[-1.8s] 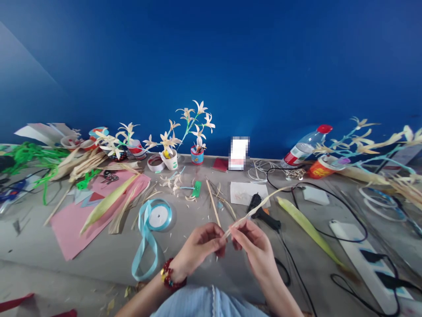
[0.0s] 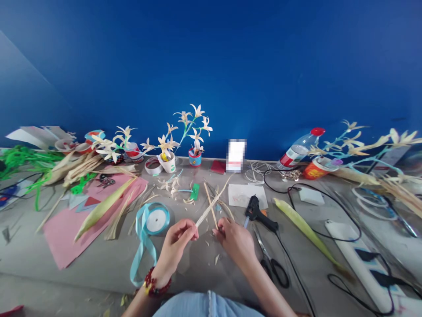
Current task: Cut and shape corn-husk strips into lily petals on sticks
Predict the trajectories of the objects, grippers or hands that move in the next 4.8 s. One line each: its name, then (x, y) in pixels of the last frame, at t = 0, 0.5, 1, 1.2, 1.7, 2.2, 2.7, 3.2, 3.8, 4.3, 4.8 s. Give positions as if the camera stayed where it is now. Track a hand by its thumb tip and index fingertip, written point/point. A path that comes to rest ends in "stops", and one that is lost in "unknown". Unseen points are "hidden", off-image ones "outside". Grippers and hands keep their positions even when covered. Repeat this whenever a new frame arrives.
pale corn-husk strip: (213, 203) (210, 201) (237, 208) (240, 210) (242, 216) (271, 241) (232, 206) (248, 211) (258, 227) (277, 232) (258, 220)
thin wooden stick: (212, 209) (212, 208) (201, 216) (206, 224) (210, 229) (218, 235) (233, 221) (218, 231) (223, 231) (223, 231) (218, 233)
left hand: (195, 226)/(195, 237) (194, 225)/(195, 235) (216, 236)/(215, 247) (216, 236)/(215, 247) (218, 239)/(215, 251) (225, 250)/(222, 263) (213, 234)/(215, 246) (218, 238)/(217, 250) (215, 237)/(216, 246) (214, 240)/(216, 245) (218, 236)/(218, 243)
right hand: (219, 229)/(219, 230) (223, 229)/(222, 234) (220, 247)/(220, 254) (223, 245)/(224, 253) (221, 235)/(215, 228) (221, 235)/(220, 235) (237, 223)/(235, 228) (224, 236)/(221, 247) (228, 233)/(227, 246) (227, 234)/(225, 247) (223, 234)/(221, 248)

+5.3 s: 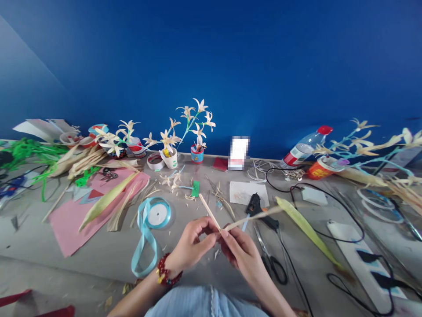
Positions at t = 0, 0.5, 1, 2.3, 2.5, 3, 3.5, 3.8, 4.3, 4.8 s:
pale corn-husk strip: (252, 217) (245, 213) (237, 223) (242, 248) (247, 236) (231, 232) (246, 231) (242, 227) (234, 232) (236, 235)
thin wooden stick: (219, 229) (218, 231) (223, 232) (245, 237) (239, 232) (222, 237) (240, 234) (216, 237) (227, 235) (222, 237)
left hand: (219, 233)/(218, 240) (221, 236)/(218, 242) (217, 239)/(211, 246) (217, 241)/(212, 247) (217, 237)/(211, 243) (220, 245)/(217, 248) (217, 239)/(211, 244) (222, 243)/(218, 248) stops
right hand: (223, 230)/(219, 243) (223, 232)/(220, 244) (231, 236)/(229, 250) (251, 244)/(254, 273) (248, 243)/(241, 266) (229, 242)/(231, 269) (248, 246)/(243, 267) (222, 241)/(228, 265) (233, 242)/(230, 266) (226, 244)/(236, 273)

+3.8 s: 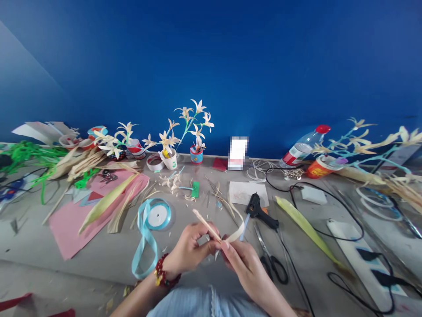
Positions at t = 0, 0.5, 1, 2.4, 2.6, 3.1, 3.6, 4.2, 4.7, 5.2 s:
pale corn-husk strip: (241, 227) (233, 232) (235, 235) (234, 237) (231, 249) (238, 248) (225, 213) (236, 222) (231, 231) (233, 250)
thin wooden stick: (216, 237) (227, 235) (221, 237) (223, 237) (230, 238) (255, 238) (244, 233) (225, 235) (226, 238) (247, 248)
left hand: (222, 243)/(218, 248) (220, 242)/(218, 249) (221, 242)/(221, 248) (219, 240)/(216, 247) (216, 239)/(214, 246) (211, 236)/(208, 243) (208, 226)/(207, 229) (218, 232)/(219, 238) (221, 238)/(219, 244) (211, 234)/(210, 241)
right hand: (222, 242)/(228, 265) (233, 242)/(230, 266) (225, 244)/(236, 273) (228, 243)/(235, 270) (235, 244)/(241, 273) (263, 248)/(275, 279) (247, 236)/(234, 237) (228, 243)/(224, 254) (229, 238)/(235, 265) (252, 248)/(263, 283)

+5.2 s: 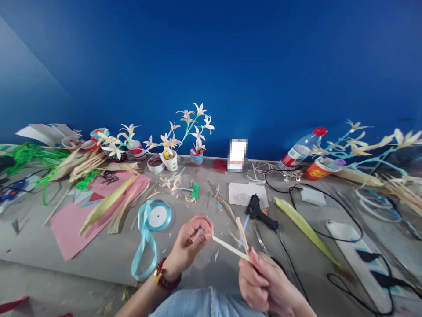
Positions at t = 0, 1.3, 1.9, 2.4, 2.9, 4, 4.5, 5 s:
pale corn-husk strip: (232, 249) (204, 209) (220, 233) (219, 229) (185, 234) (176, 250) (217, 245) (219, 224)
thin wooden stick: (247, 247) (238, 225) (224, 201) stops
black-handled scissors: (265, 251) (265, 251) (265, 251) (265, 251) (265, 251) (276, 256) (246, 238) (258, 240)
left hand: (211, 234)/(209, 241) (190, 225)/(190, 230) (209, 233)/(207, 238) (212, 231)/(220, 231) (209, 225)/(208, 227) (193, 222)/(202, 223) (213, 245)/(232, 225) (225, 236)/(223, 238)
right hand: (251, 247)/(262, 282) (233, 209)/(235, 195) (234, 234)/(224, 232) (231, 235)/(222, 237) (266, 245)/(270, 250) (281, 271)/(270, 264) (228, 248)/(236, 235) (233, 239)/(245, 235)

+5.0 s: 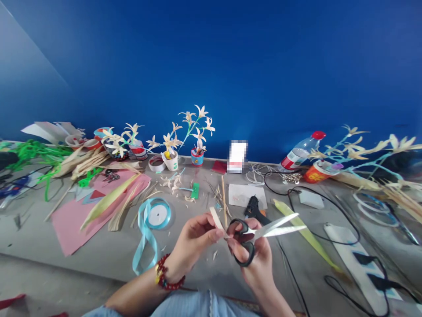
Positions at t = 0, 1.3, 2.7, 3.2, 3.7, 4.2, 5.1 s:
pale corn-husk strip: (217, 222) (208, 212) hidden (175, 214) (211, 234) (218, 220) (218, 244)
black-handled scissors: (254, 234) (222, 245) (261, 217) (238, 223) (229, 243) (245, 235) (227, 240)
left hand: (223, 233)/(221, 236) (214, 218)/(210, 226) (182, 209)/(186, 214) (165, 225)/(166, 232) (210, 235)/(215, 238) (219, 220)/(218, 228) (220, 233)/(219, 246)
right hand: (230, 236)/(242, 233) (225, 265)/(228, 264) (239, 227)/(251, 223) (226, 237)/(232, 233) (220, 250)/(224, 243) (226, 240)/(233, 236) (228, 266)/(229, 261)

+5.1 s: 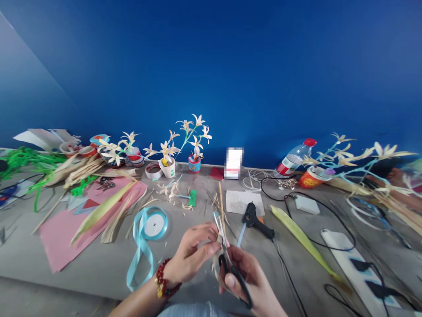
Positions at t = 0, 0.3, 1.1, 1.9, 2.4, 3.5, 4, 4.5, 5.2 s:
pale corn-husk strip: (217, 255) (216, 258) (215, 267) (215, 269) (215, 266) (211, 277) (208, 278) (218, 258) (222, 236)
black-handled scissors: (226, 254) (226, 255) (227, 256) (229, 258) (228, 255) (234, 267) (237, 268) (249, 242) (256, 256)
left hand: (219, 243)/(218, 257) (219, 244)/(219, 258) (219, 245)/(212, 260) (220, 245)/(217, 260) (220, 243)/(216, 258) (220, 257)/(211, 263) (218, 255)/(208, 262) (222, 256)/(211, 261) (220, 244)/(219, 251)
right hand: (227, 279)/(228, 272) (227, 278)/(226, 269) (228, 279)/(228, 277) (235, 284)/(219, 270) (229, 280)/(226, 273) (243, 296)/(226, 280) (241, 289)/(235, 283) (228, 258)/(232, 242) (230, 252)/(239, 249)

